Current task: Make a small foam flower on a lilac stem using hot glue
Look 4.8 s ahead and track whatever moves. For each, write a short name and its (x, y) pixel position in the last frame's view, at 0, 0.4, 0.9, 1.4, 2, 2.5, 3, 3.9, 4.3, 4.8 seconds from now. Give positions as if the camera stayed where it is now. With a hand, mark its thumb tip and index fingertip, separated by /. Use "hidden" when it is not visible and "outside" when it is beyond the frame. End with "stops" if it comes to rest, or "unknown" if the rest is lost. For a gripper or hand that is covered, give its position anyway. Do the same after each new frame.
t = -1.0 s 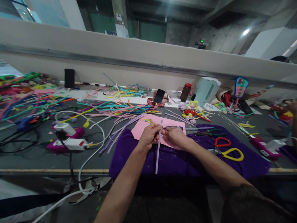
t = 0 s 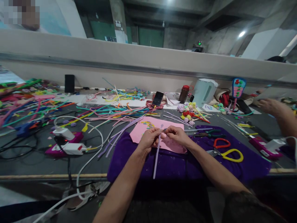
lilac pipe cleaner stem: (157, 152) (160, 152) (162, 153) (159, 155) (159, 155) (159, 156) (155, 155) (153, 152) (150, 150) (150, 153)
left hand: (163, 130)/(162, 133) (164, 130)/(165, 134) (166, 131)/(165, 137) (164, 131)/(164, 138) (165, 132)/(164, 137) (167, 134)/(165, 138) (167, 135)/(165, 138) (167, 135)/(165, 138) (164, 133)/(165, 136) (166, 136)/(167, 139)
right hand: (168, 135)/(166, 134) (165, 133)/(167, 131) (165, 133)/(166, 131) (168, 133)/(166, 129) (170, 131)/(170, 132) (170, 130)/(171, 131) (170, 131)/(170, 133) (171, 129)/(170, 133) (172, 129)/(168, 126) (171, 131)/(170, 132)

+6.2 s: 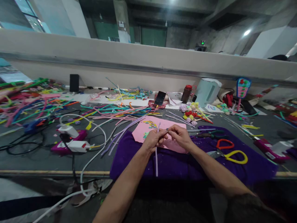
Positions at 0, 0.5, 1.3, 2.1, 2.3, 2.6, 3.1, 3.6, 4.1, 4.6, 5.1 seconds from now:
lilac pipe cleaner stem: (156, 150) (157, 150) (158, 149) (159, 150) (158, 150) (157, 154) (154, 152) (152, 153) stops
left hand: (167, 130)/(166, 136) (168, 132)/(164, 133) (168, 131)/(167, 133) (169, 131)/(168, 134) (170, 132)/(168, 135) (167, 131)/(167, 135) (168, 132)/(169, 134) (169, 136)/(168, 139) (169, 138)/(168, 141) stops
right hand: (169, 132)/(169, 133) (169, 131)/(169, 134) (169, 131)/(170, 132) (171, 129)/(169, 132) (170, 131)/(170, 132) (175, 129)/(174, 130) (176, 129)/(175, 129) (176, 130)/(175, 131) (175, 134)/(173, 135) (174, 135)/(173, 137) (173, 136)/(173, 138)

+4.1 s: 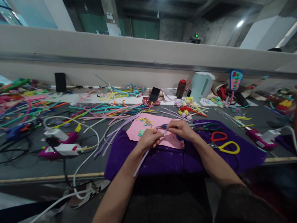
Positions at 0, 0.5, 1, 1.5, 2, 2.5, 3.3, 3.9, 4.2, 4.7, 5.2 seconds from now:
right hand: (169, 130)/(167, 131) (168, 131)/(168, 133) (168, 133)/(167, 134) (167, 133)/(166, 134) (171, 126)/(166, 124) (167, 136)/(162, 130) (167, 132)/(163, 130) (167, 130)/(164, 130) (166, 130)/(163, 130) (170, 127)/(166, 122) (168, 131)/(164, 129)

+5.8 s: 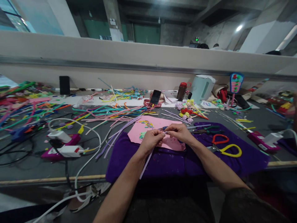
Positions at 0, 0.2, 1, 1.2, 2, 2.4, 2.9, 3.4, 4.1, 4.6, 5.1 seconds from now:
lilac pipe cleaner stem: (151, 153) (152, 153) (149, 146) (150, 147) (150, 149) (152, 147) (153, 147) (153, 145) stops
blue hot glue gun: (165, 128) (165, 128) (172, 130) (173, 130) (177, 116) (181, 116) (178, 119) (175, 119) (175, 119) (174, 121) (172, 121)
left hand: (167, 134)/(164, 137) (167, 134)/(164, 137) (154, 125)/(155, 125) (154, 125)/(155, 125) (156, 126)/(156, 128) (155, 125)/(155, 127) (151, 124)/(153, 125) (149, 123)/(151, 123) (151, 124)/(151, 126) (152, 125)/(153, 128) (153, 126)/(155, 127)
right hand: (167, 133)/(165, 132) (167, 133)/(165, 133) (175, 129)/(179, 132) (175, 133)/(180, 132) (179, 122)/(181, 116) (183, 123)/(179, 121) (178, 128)/(175, 124) (177, 127)/(175, 124) (177, 128)/(175, 125) (175, 131)/(170, 130) (174, 131)/(174, 138)

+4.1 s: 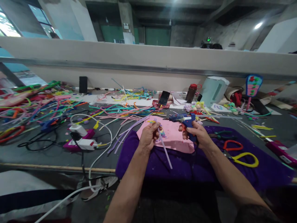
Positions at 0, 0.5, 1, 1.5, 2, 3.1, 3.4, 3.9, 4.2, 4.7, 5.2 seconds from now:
blue hot glue gun: (186, 120) (184, 122) (183, 122) (183, 122) (184, 123) (183, 124) (184, 122) (184, 123) (181, 123) (179, 126) (179, 126)
left hand: (160, 124)/(160, 126) (162, 125)/(162, 127) (163, 126)/(164, 127) (163, 126)/(164, 127) (164, 127)/(164, 128) (163, 126)/(164, 126) (164, 126)/(164, 128) (162, 125)/(162, 128) (163, 125)/(163, 129) (166, 127)/(166, 131) (168, 129)/(167, 134)
right hand: (187, 129)/(184, 126) (184, 133)/(180, 131) (184, 132)/(183, 139) (184, 132)/(183, 137) (184, 132)/(183, 137) (183, 134)/(182, 137) (184, 133)/(182, 135) (184, 133)/(182, 134) (183, 125)/(183, 129) (173, 135)/(170, 130) (172, 135)/(168, 132)

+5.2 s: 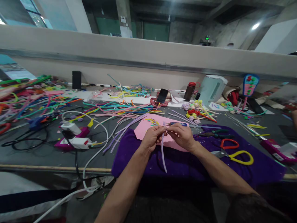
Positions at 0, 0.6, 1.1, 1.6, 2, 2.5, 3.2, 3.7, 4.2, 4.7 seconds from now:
left hand: (166, 128)/(165, 133) (170, 130)/(168, 135) (167, 129)/(167, 132) (169, 131)/(167, 136) (170, 132)/(170, 136) (170, 134)/(171, 139) (171, 134)/(171, 139) (167, 129)/(168, 134) (165, 125)/(167, 129) (167, 126)/(168, 129)
right hand: (170, 133)/(166, 131) (172, 131)/(172, 133) (175, 128)/(171, 127) (173, 133)/(171, 132) (179, 127)/(177, 128) (177, 129)/(175, 129) (176, 131)/(175, 132) (181, 126)/(176, 121) (165, 140)/(165, 142) (163, 138)/(165, 142)

